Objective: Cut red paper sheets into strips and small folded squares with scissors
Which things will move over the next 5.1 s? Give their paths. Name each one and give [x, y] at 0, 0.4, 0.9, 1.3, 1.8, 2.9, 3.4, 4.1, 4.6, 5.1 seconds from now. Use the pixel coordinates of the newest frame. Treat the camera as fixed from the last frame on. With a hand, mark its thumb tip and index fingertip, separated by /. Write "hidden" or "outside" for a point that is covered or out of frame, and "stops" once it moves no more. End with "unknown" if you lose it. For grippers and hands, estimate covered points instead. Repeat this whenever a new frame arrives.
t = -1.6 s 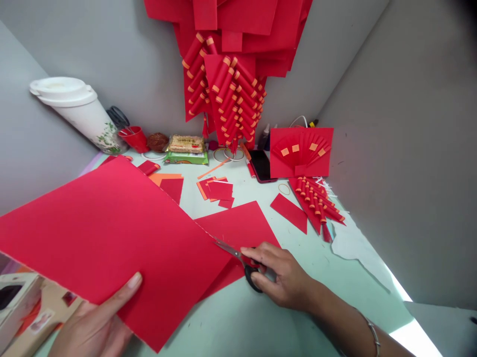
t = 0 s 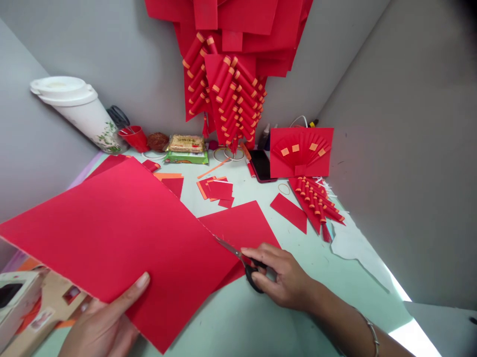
left hand: [162, 281]/[137, 246] [167, 288]/[141, 245] [166, 289]/[142, 244] [168, 286]/[144, 244] [168, 290]/[143, 245] unknown

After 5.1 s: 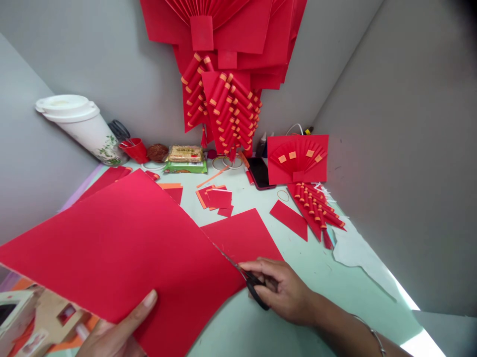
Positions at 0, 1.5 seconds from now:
large red paper sheet: [133, 261] [156, 250]
left hand: [172, 302]/[143, 256] [153, 278]/[160, 246]
right hand: [252, 292]/[237, 269] [223, 235]/[229, 251]

